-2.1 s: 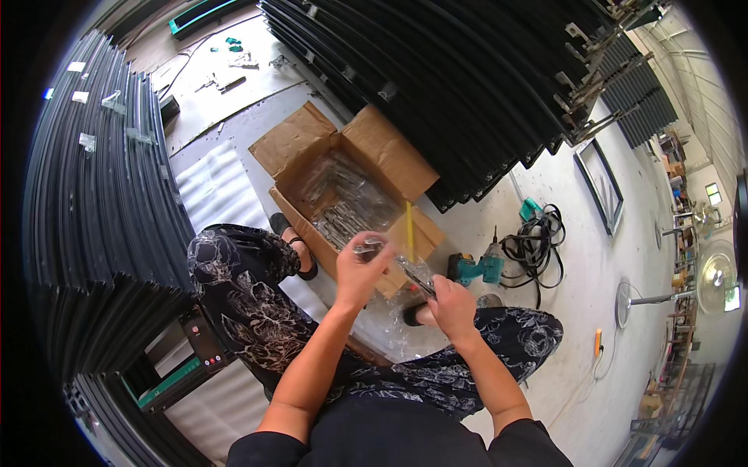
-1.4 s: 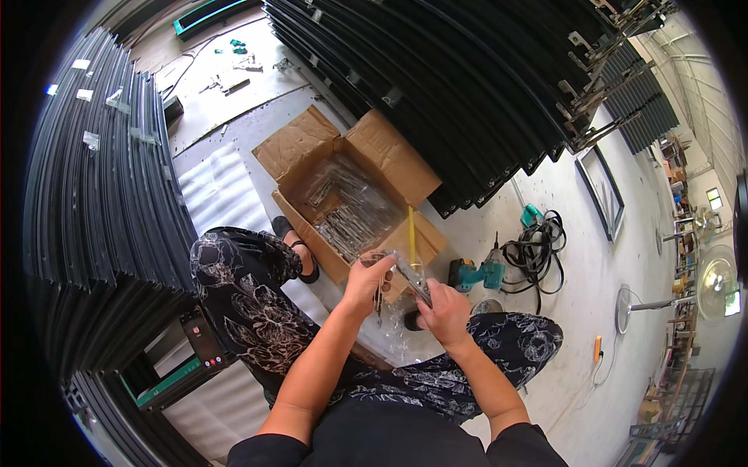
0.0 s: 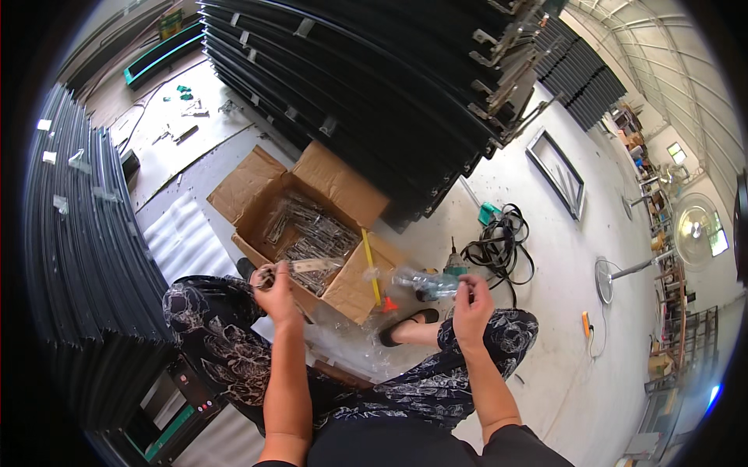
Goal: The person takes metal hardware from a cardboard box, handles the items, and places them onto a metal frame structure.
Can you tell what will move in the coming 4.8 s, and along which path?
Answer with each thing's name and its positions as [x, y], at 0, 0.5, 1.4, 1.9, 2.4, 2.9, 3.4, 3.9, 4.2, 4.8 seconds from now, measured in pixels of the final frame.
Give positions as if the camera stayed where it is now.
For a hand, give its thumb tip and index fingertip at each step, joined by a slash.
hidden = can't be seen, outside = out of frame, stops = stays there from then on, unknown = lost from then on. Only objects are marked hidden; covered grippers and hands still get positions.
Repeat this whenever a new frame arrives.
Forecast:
metal folding hinge: [273, 284] [323, 299] [345, 319] [375, 294] [447, 224] [454, 187] [462, 184] [466, 190] [463, 189] [471, 181]
metal folding hinge: [309, 266] [344, 284] [386, 305] [395, 269] [473, 198] [479, 158] [489, 151] [491, 159] [488, 155] [495, 157]
left hand: [282, 261]/[276, 266] [336, 269]/[331, 272] [343, 272]/[341, 283] [398, 287]/[394, 286] [460, 209]/[455, 198] [470, 178]/[463, 168] [479, 173]/[471, 164] [480, 176]/[474, 168] [478, 176]/[471, 168] [487, 176]/[479, 162]
right hand: [457, 283]/[455, 278] [349, 292]/[349, 272] [436, 253]/[430, 252] [452, 234]/[443, 232] [440, 276]/[435, 271] [418, 293]/[414, 289] [412, 300]/[407, 296] [414, 301]/[409, 297] [414, 302]/[409, 298] [487, 250]/[486, 243]

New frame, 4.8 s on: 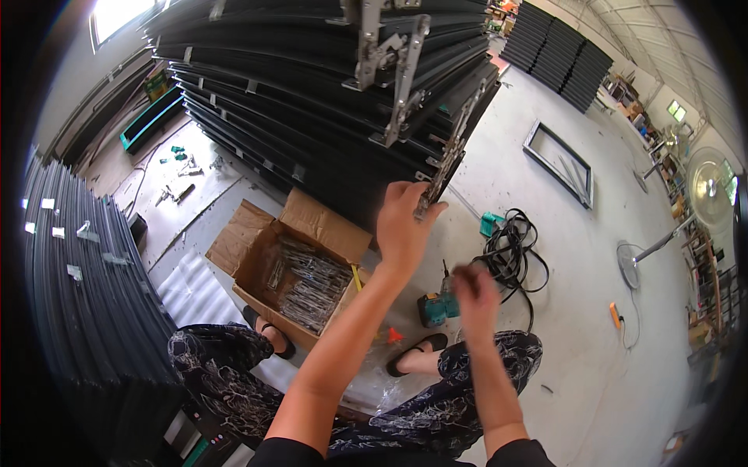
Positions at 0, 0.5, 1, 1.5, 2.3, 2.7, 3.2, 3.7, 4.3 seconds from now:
metal folding hinge: [421, 209] [422, 217] [433, 208] [392, 237] [319, 316] [342, 334] [334, 318] [344, 300] hidden
left hand: [439, 199]/[426, 185] [436, 211]/[428, 200] [441, 200]/[433, 191] [411, 235]/[401, 228] [288, 281]/[313, 281] [317, 300]/[336, 292] [332, 321]/[336, 307] [343, 323]/[339, 300] [315, 342]/[307, 331]
right hand: [459, 276]/[458, 268] [464, 164]/[473, 154] [448, 191]/[457, 179] [452, 182]/[463, 172] [414, 266]/[419, 257] [340, 337]/[344, 335] [343, 344]/[343, 342] [363, 319]/[359, 319] [350, 328]/[352, 330]

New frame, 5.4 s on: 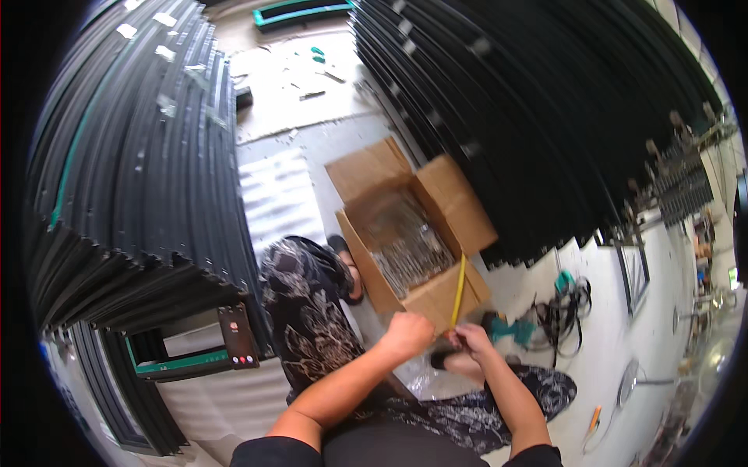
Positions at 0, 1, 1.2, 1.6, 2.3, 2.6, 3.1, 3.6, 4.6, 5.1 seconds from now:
clear plastic bag: hidden [414, 224] [409, 225] [432, 249] [443, 307] [426, 314] [425, 322] [423, 309] [431, 310] [431, 307]
metal folding hinge: hidden hidden hidden [434, 260] [439, 310] [423, 316] [423, 326] [422, 314] [433, 314] [432, 311]
metal folding hinge: hidden hidden hidden [438, 260] [448, 311] [431, 319] [430, 328] [429, 315] [438, 318] [438, 315]
left hand: [431, 338]/[421, 333] [445, 346]/[438, 335] [447, 342]/[441, 332] [429, 283]/[412, 259] [426, 271]/[444, 273] [419, 276]/[430, 275] [424, 286]/[427, 286] [414, 269]/[420, 273] [424, 284]/[420, 277] [414, 276]/[413, 275]
right hand: [456, 326]/[453, 329] [412, 240]/[422, 230] [411, 241]/[421, 232] [449, 279]/[435, 272] [443, 344]/[440, 334] [422, 342]/[421, 339] [419, 339]/[421, 346] [418, 334]/[428, 334] [436, 333]/[451, 325] [436, 329]/[453, 315]

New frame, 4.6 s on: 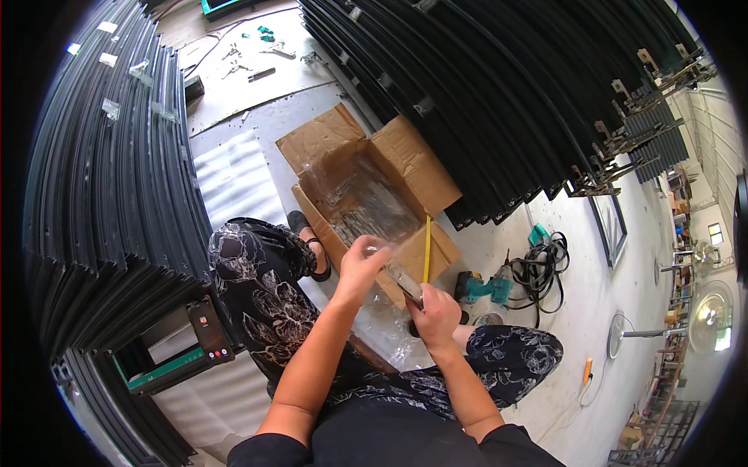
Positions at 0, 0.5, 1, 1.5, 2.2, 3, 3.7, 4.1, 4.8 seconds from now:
clear plastic bag: [399, 274] [398, 272] [407, 263] [423, 294] [411, 279] [408, 269] [404, 274] hidden hidden
metal folding hinge: [401, 279] [399, 275] [411, 274] [414, 260] [343, 251] [369, 256] [370, 253] [349, 259] [368, 267]
metal folding hinge: [407, 283] [406, 279] [418, 276] [438, 282] [438, 277] [415, 266] [407, 269] [380, 263] [405, 286]
left hand: [388, 248]/[383, 242] [375, 241]/[374, 241] [381, 249]/[378, 248] [406, 260]/[407, 233] [345, 221]/[349, 221] [384, 236]/[382, 227] [391, 246]/[390, 246] [352, 222]/[355, 222] [383, 241]/[382, 246]
right hand: [407, 298]/[422, 289] [407, 295]/[422, 277] [401, 284]/[407, 286] [420, 288]/[420, 275] [427, 292]/[427, 290] [427, 280]/[436, 275] [418, 284]/[425, 263] [435, 334]/[435, 326] [444, 249]/[437, 252]

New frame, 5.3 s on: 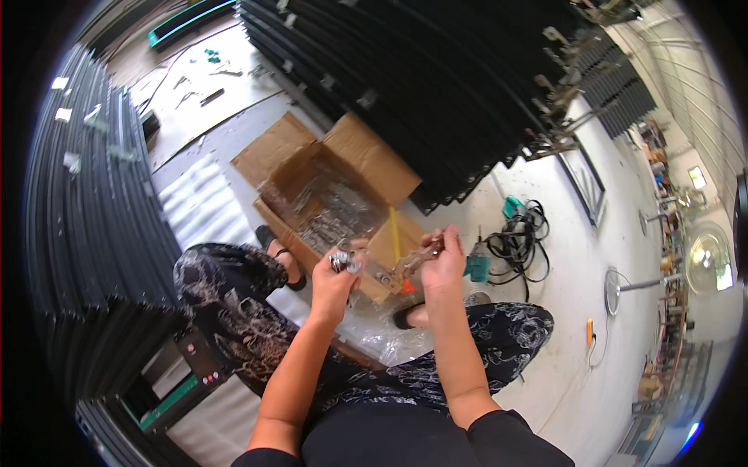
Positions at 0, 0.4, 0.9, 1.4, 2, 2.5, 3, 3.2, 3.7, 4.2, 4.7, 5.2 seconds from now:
metal folding hinge: [342, 262] [380, 264] [421, 287] [380, 268] [379, 267] [378, 265] [378, 266] [378, 266] [374, 268] [370, 281] [386, 270] [384, 283]
metal folding hinge: [400, 269] [425, 247] [476, 254] [511, 194] [519, 164] [526, 158] [508, 183] [506, 182] [514, 168] [520, 161] stops
left hand: [362, 253]/[362, 247] [397, 251]/[393, 244] [432, 276]/[434, 257] [392, 255]/[387, 250] [388, 257]/[384, 253] [389, 255]/[385, 254] [388, 253]/[384, 254] [387, 256]/[385, 255] [386, 258]/[382, 259] [379, 260]/[376, 256] [368, 246]/[389, 238] [376, 251]/[393, 250]
right hand: [454, 224]/[447, 229] [427, 264]/[450, 238] [445, 256]/[454, 236] [490, 207]/[494, 190] [506, 177]/[520, 171] [519, 162]/[534, 158] [501, 192]/[514, 181] [493, 188]/[508, 175] [500, 175]/[512, 165] [522, 173]/[549, 168] [490, 210]/[503, 207] [385, 292]/[385, 288]

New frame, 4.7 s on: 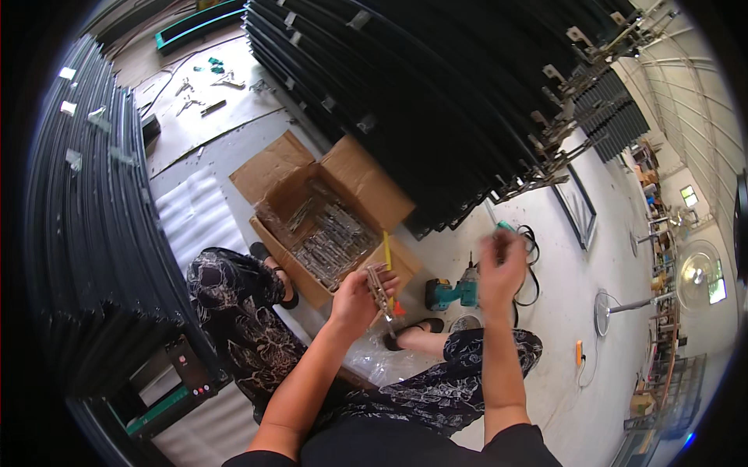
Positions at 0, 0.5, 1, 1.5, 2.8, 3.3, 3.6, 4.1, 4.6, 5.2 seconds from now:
metal folding hinge: [380, 294] [378, 306] [400, 290] [397, 272] [353, 273] [342, 259] [235, 86] hidden hidden hidden
left hand: [363, 270]/[383, 263] [371, 275]/[387, 275] [398, 310]/[400, 303] [365, 289]/[363, 277] [368, 283]/[365, 279] [356, 285]/[345, 270] [357, 280]/[343, 263] [387, 316]/[375, 308] [393, 339]/[386, 324] [390, 333]/[382, 316]
right hand: [482, 239]/[495, 235] [378, 315]/[378, 312] [397, 289]/[401, 286] [421, 312]/[413, 304] [364, 299]/[366, 281] [332, 246]/[343, 253] [261, 104]/[261, 114] [372, 264]/[371, 264] [354, 244]/[355, 238] [359, 233]/[363, 229]

